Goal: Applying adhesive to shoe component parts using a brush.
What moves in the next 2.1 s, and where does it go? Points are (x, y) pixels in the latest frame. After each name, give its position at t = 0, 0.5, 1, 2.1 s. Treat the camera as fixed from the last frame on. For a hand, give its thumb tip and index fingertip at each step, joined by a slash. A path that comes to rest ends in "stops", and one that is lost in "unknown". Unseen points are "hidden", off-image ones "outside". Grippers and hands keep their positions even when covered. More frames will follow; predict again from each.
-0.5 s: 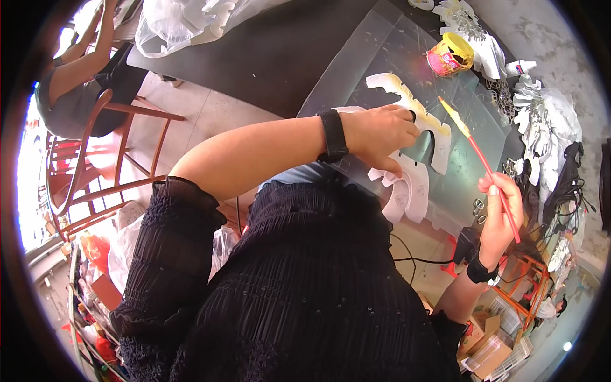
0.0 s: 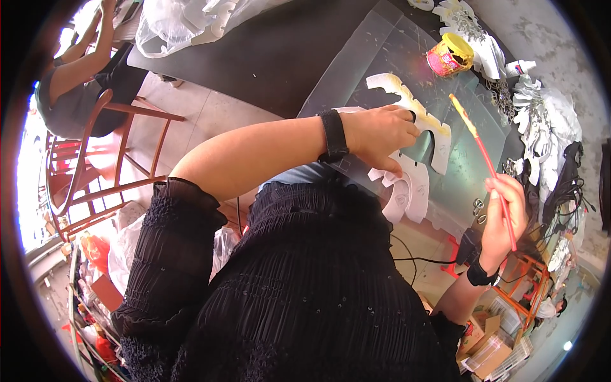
red-handled glue brush: (488, 163) (505, 175) (491, 172) (497, 187)
white notched shoe piece with yellow glued edge: (420, 112) (421, 114) (422, 111) (357, 29)
left hand: (395, 169)/(405, 145) (393, 171)/(408, 144) (389, 115)/(390, 91) (326, 58)/(317, 39)
right hand: (496, 190)/(494, 183) (518, 216)/(517, 201) (457, 176)/(466, 174) (460, 185)/(472, 189)

